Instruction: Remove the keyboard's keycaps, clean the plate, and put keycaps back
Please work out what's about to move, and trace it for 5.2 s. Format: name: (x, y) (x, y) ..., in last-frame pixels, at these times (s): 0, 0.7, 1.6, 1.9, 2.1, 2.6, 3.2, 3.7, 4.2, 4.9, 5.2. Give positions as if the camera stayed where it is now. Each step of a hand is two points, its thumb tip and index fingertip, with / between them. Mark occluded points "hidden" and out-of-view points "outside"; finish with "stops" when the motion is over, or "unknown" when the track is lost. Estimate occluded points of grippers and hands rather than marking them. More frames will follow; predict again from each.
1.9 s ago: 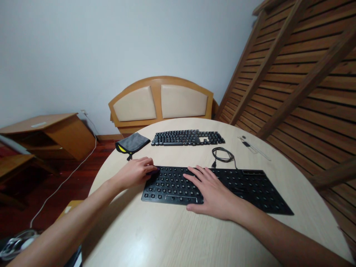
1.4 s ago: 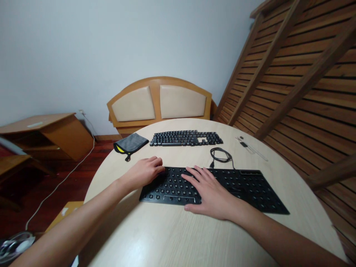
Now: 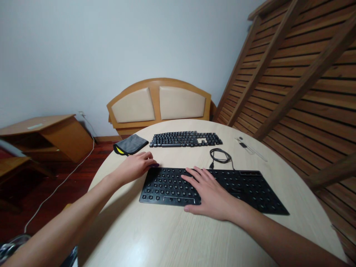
purple cleaning gel: hidden (163, 170) (168, 173) (169, 174) (158, 175) (154, 174) (168, 179) (149, 176) (144, 176) (138, 193) (138, 190)
left hand: (152, 164)/(155, 165) (164, 166)/(166, 168) (173, 175)/(173, 175) (168, 175)/(169, 174) (155, 175)/(160, 174) (153, 174)/(160, 171) (166, 177)/(168, 177) (146, 175)/(150, 176) (141, 176)/(145, 176) (135, 193)/(142, 192) (136, 192)/(140, 192)

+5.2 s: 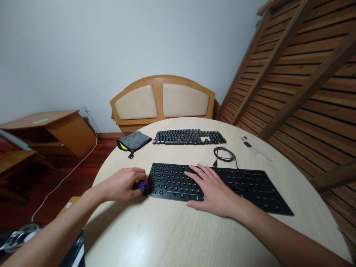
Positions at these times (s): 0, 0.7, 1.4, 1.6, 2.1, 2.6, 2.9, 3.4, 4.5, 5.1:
purple cleaning gel: (141, 185) (147, 176) (153, 167) (156, 167) (152, 178) (153, 192) (151, 193) (155, 196) (138, 194) (134, 192)
left hand: (140, 187)/(143, 188) (145, 178)/(149, 176) (151, 167)/(156, 165) (154, 165)/(158, 166) (152, 175)/(153, 176) (150, 188)/(155, 188) (148, 189)/(155, 189) (154, 193)/(159, 190) (137, 194)/(138, 195) (132, 193)/(133, 194)

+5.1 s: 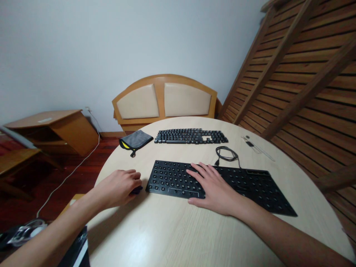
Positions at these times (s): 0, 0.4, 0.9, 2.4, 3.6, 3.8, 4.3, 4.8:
purple cleaning gel: (137, 190) (154, 209) (147, 201) (167, 171) (171, 170) (170, 171) (175, 180) (179, 181)
left hand: (134, 190)/(136, 191) (154, 206)/(153, 210) (146, 198)/(146, 201) (164, 170)/(169, 170) (171, 170)/(172, 168) (169, 171)/(169, 169) (176, 181)/(179, 179) (175, 181)/(180, 180)
right hand: (189, 202)/(187, 172) (189, 202)/(187, 171) (190, 201)/(188, 171) (189, 201)/(188, 171) (193, 204)/(191, 169) (199, 207)/(196, 166) unknown

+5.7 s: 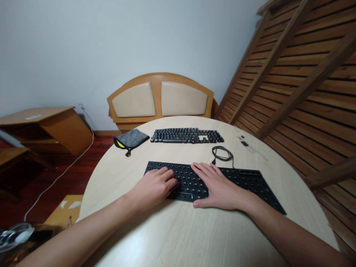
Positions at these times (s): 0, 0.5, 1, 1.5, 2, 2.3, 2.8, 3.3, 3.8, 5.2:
purple cleaning gel: (174, 186) (161, 184) (164, 185) (181, 197) (150, 185) (168, 171) (179, 175) (181, 176) (179, 172) hidden
black keyboard plate without keycaps: (207, 186) (207, 186) (207, 186) (207, 186) (207, 186) (207, 185) (205, 186) (201, 187) (199, 186) (188, 186)
left hand: (171, 187)/(175, 185) (157, 182)/(159, 184) (160, 186)/(163, 185) (179, 195)/(180, 195) (147, 182)/(149, 184) (167, 170)/(171, 168) (179, 178)/(179, 177) (181, 175)/(179, 175) (180, 171)/(179, 170) (164, 167)/(165, 168)
right hand: (194, 207)/(190, 166) (194, 207)/(190, 166) (194, 206)/(190, 165) (194, 208)/(189, 166) (202, 213)/(194, 166) (206, 211)/(196, 166) (202, 214)/(193, 168) (200, 214)/(193, 165) (211, 211)/(201, 165) (221, 211)/(207, 167)

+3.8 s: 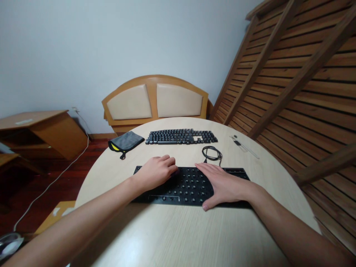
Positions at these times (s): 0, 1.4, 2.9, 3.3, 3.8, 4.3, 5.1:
purple cleaning gel: (174, 173) hidden (197, 189) (193, 206) (162, 202) (157, 196) (167, 187)
black keyboard plate without keycaps: (193, 186) (182, 186) (181, 189) stops
left hand: (174, 172)/(174, 171) (159, 168)/(160, 170) (197, 189)/(193, 188) (192, 203)/(190, 202) (161, 200)/(162, 201) (154, 195)/(160, 195) (162, 189)/(169, 190)
right hand: (205, 210)/(196, 165) (215, 210)/(202, 167) (210, 198)/(203, 174) (210, 199)/(203, 173) (211, 198)/(203, 172) stops

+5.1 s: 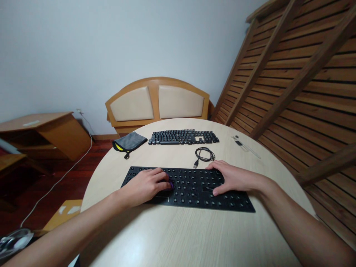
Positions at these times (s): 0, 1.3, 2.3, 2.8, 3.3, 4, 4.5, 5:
purple cleaning gel: (170, 185) (152, 172) (146, 178) (150, 181) (154, 183) (164, 176) (166, 173) (165, 178)
left hand: (165, 187)/(172, 188) (148, 167)/(149, 169) stops
right hand: (215, 195)/(206, 171) (155, 171)/(151, 173) (147, 175)/(148, 176) (141, 185)/(143, 186) (155, 182)/(158, 183) (167, 177)/(165, 176) (167, 173)/(168, 173) (165, 176)/(164, 177)

